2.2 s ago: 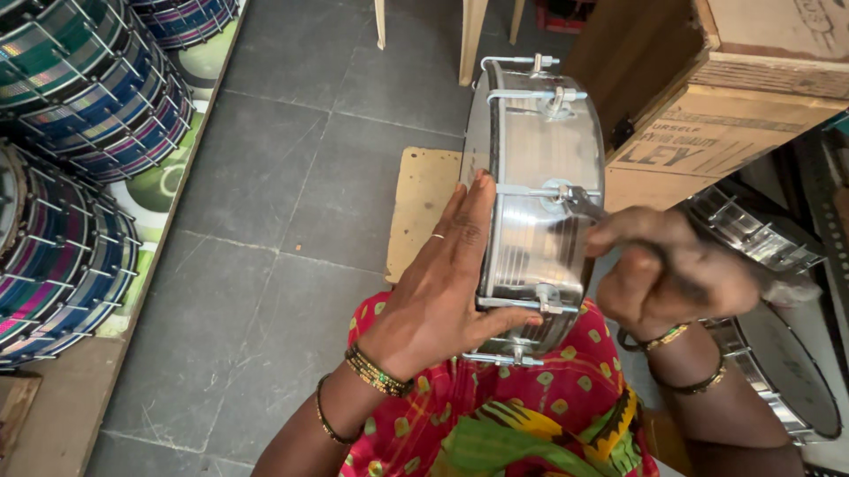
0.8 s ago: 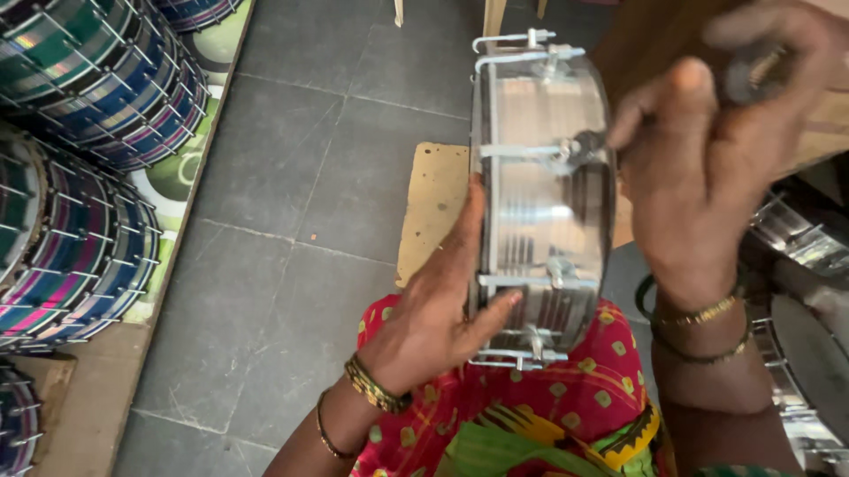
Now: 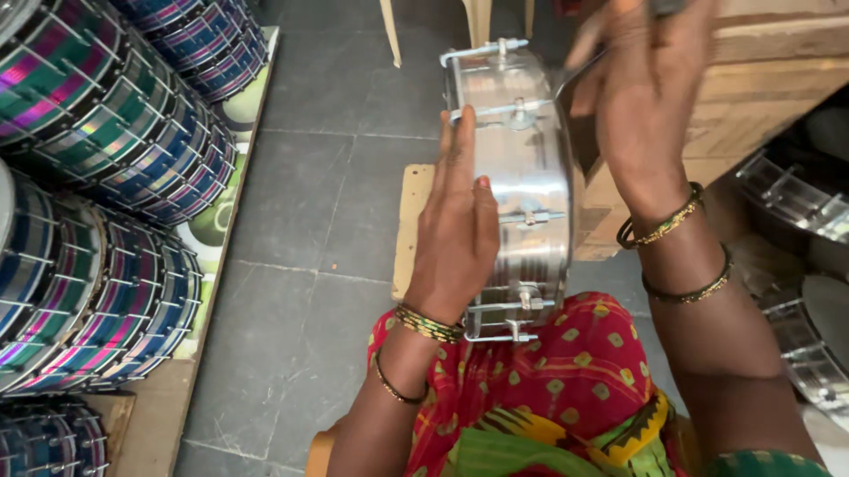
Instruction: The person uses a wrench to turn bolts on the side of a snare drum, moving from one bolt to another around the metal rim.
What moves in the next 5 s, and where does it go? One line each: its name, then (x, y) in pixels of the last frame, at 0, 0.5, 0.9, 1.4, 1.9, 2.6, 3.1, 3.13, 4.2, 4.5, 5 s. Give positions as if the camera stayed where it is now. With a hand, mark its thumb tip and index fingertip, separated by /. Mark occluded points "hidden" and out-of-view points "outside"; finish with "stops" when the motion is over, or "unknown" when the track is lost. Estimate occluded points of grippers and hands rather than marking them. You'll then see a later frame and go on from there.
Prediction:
silver metal snare drum: (511, 189) (517, 186) (521, 179) (511, 170) (521, 174) (522, 174) (523, 183) (523, 184) (528, 183) (524, 180) (521, 183)
steel open-ended wrench: (613, 46) (587, 133) (573, 131) (628, 179) (583, 120) (590, 132) (662, 152) (650, 147) (605, 146) (604, 188) (652, 165)
left hand: (478, 177)/(459, 108) (485, 170)/(464, 103) (501, 159)/(479, 99) (481, 142)/(455, 77) (496, 149)/(477, 86) (499, 153)/(480, 89) (498, 162)/(477, 103) (499, 164)/(479, 103) (502, 166)/(487, 99) (501, 161)/(482, 105) (493, 166)/(475, 102)
right hand: outside (584, 89)/(582, 63) (558, 89)/(561, 68) (634, 176)/(662, 134) (570, 73)/(565, 49) (584, 108)/(593, 78) (680, 133)/(700, 84) (662, 119)/(678, 73) (599, 100)/(601, 64) (619, 169)/(621, 134) (661, 147)/(671, 99)

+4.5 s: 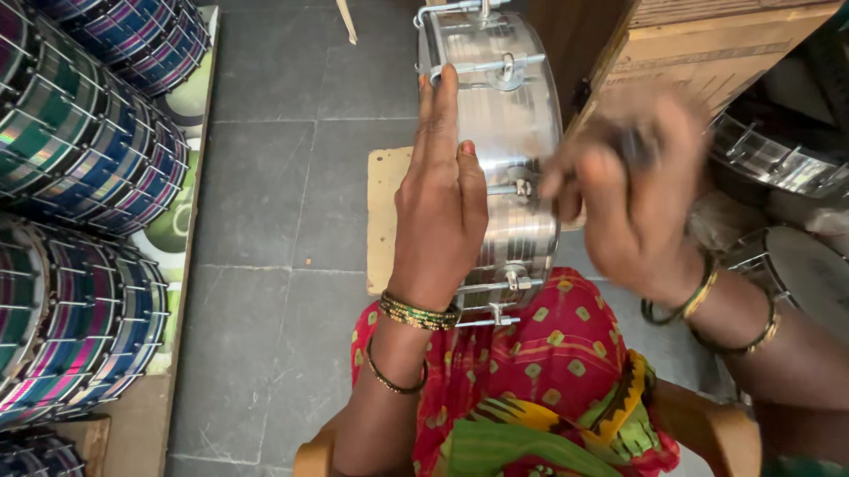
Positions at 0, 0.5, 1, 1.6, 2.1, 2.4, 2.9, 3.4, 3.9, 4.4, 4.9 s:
silver metal snare drum: (494, 162) (491, 164) (479, 161) (486, 164) (488, 164) (480, 169) (499, 188) (493, 196) (491, 176) (489, 174) (487, 180)
steel open-ended wrench: (584, 166) (636, 136) (564, 222) (574, 116) (594, 185) (597, 196) (615, 243) (613, 255) (621, 212) (622, 206) (623, 191)
left hand: (466, 142)/(440, 77) (458, 148)/(432, 74) (449, 139)/(420, 78) (455, 152)/(425, 77) (460, 148)/(433, 88) (386, 204)/(425, 94) (432, 285)/(424, 151) (479, 278)/(409, 193) (484, 240)/(435, 231) (478, 234)/(434, 215) (469, 233)/(424, 211)
right hand: (599, 143)/(599, 102) (647, 115)/(654, 57) (546, 237)/(527, 231) (581, 60)/(573, 40) (588, 209)/(598, 162) (603, 219)/(600, 184) (635, 268)/(629, 232) (631, 280)/(631, 243) (652, 227)/(645, 204) (644, 220)/(644, 199) (656, 197)/(638, 175)

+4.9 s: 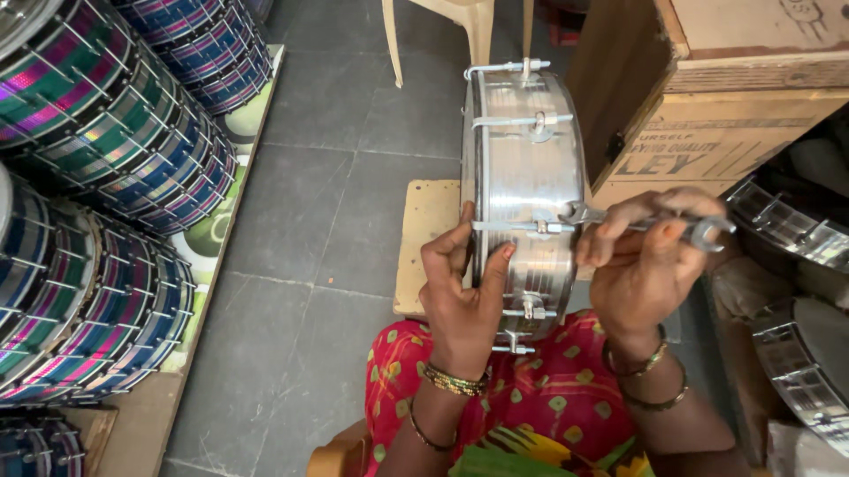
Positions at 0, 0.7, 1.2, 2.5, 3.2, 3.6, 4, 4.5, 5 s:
silver metal snare drum: (524, 205) (513, 206) (503, 197) (496, 267) (519, 210) (525, 211) stops
steel open-ended wrench: (646, 224) (673, 264) hidden hidden (674, 294) (596, 296) (618, 217) (598, 290) (640, 226)
left hand: (504, 250)/(466, 227) (492, 248)/(458, 219) (495, 251)/(453, 220) (500, 238)/(468, 221) (494, 260)/(461, 235) (504, 267)/(471, 242) stops
right hand: (675, 230)/(660, 213) (692, 268)/(748, 212) (596, 261)/(594, 236) (449, 283)/(454, 248) (673, 300)/(761, 298) (626, 334)/(574, 295) (632, 202)/(659, 162) (633, 318)/(572, 285) (651, 208)/(687, 171)

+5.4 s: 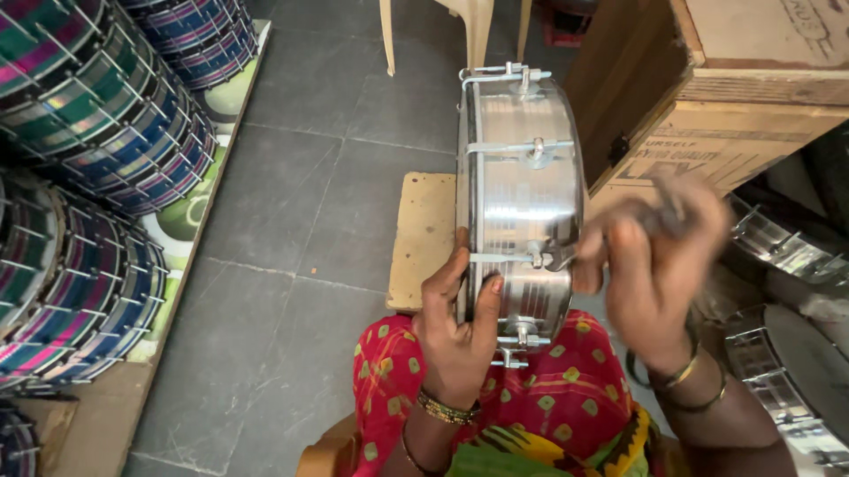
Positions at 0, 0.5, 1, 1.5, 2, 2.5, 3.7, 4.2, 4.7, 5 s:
steel open-ended wrench: (617, 236) (614, 332) (616, 225) (604, 232) (612, 313) (678, 271) (601, 207) (614, 252) (646, 303) (601, 244)
right hand: (629, 226)/(658, 181) (643, 364)/(573, 331) (622, 217)/(643, 172) (604, 221)/(634, 168) (623, 284)/(671, 262) (685, 249)/(787, 214) (594, 188)/(608, 138) (610, 238)/(661, 186) (635, 279)/(701, 248) (595, 234)/(638, 188)

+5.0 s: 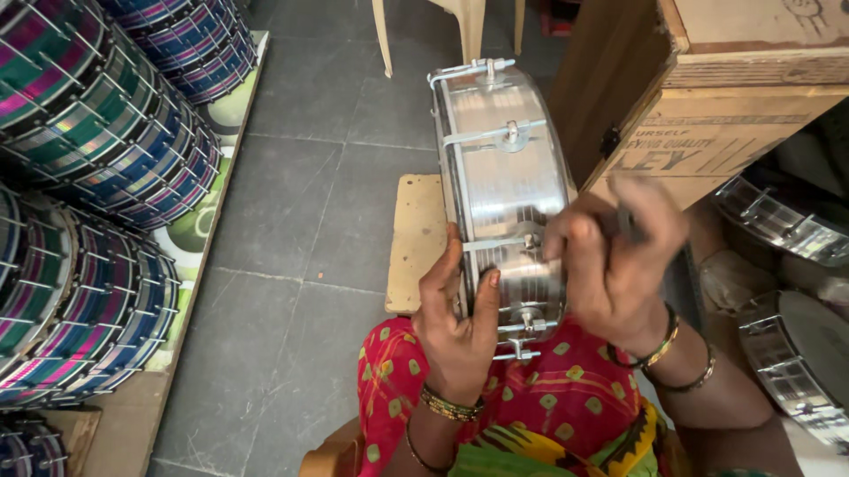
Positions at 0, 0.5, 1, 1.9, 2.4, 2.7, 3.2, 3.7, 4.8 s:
silver metal snare drum: (501, 209) (501, 212) (486, 219) (528, 267) (516, 255) (509, 247) (509, 229) (529, 230) (552, 237)
steel open-ended wrench: (584, 235) (565, 165) (573, 164) (677, 166) (592, 242) (587, 218) (548, 333) (619, 196) (646, 318)
left hand: (491, 277)/(454, 244) (494, 268)/(455, 229) (533, 324)/(523, 307) (515, 317)/(499, 306) (519, 300)/(507, 287) (522, 282)/(507, 269) (514, 237)/(492, 220) (534, 262)/(521, 246) (544, 252)/(531, 239)
right hand: (578, 225)/(616, 177) (557, 136)/(566, 63) (570, 128)/(592, 65) (700, 127)/(745, 74) (580, 217)/(606, 144) (576, 191)/(594, 129) (521, 329)/(508, 328) (617, 163)/(627, 94) (635, 334)/(634, 285)

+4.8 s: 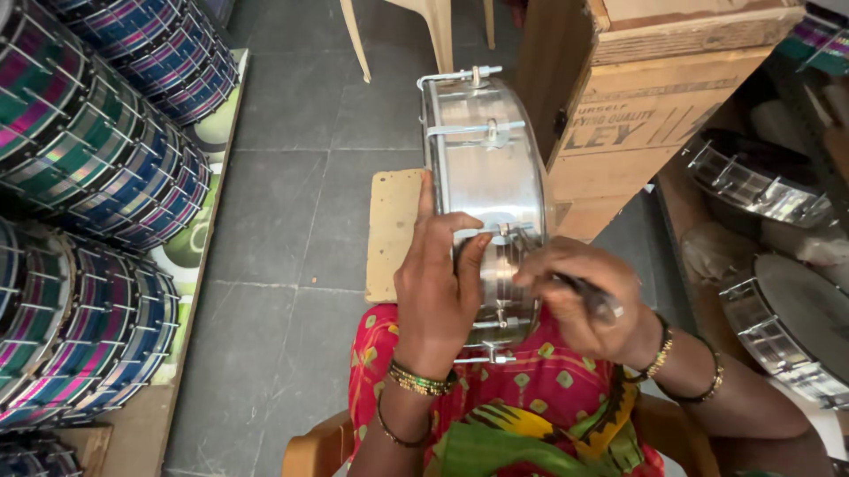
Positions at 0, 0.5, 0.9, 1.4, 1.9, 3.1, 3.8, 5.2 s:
silver metal snare drum: (486, 215) (483, 216) (484, 216) (473, 222) (471, 222) (472, 213) (467, 212) (470, 218)
steel open-ended wrench: (564, 278) (629, 279) (561, 298) (580, 219) (525, 204) (550, 250) (551, 241) (574, 285)
left hand: (480, 230)/(468, 219) (471, 234)/(466, 220) (479, 249)/(473, 234) (467, 260)/(460, 247) (470, 265)/(464, 254) (462, 250)/(459, 239) (461, 243)/(460, 228) (458, 263)/(462, 255)
right hand: (558, 294)/(549, 249) (628, 303)/(643, 266) (586, 337)/(549, 305) (595, 200)/(613, 161) (517, 175)/(509, 128) (544, 239)/(539, 235) (547, 242)/(547, 201) (597, 294)/(618, 275)

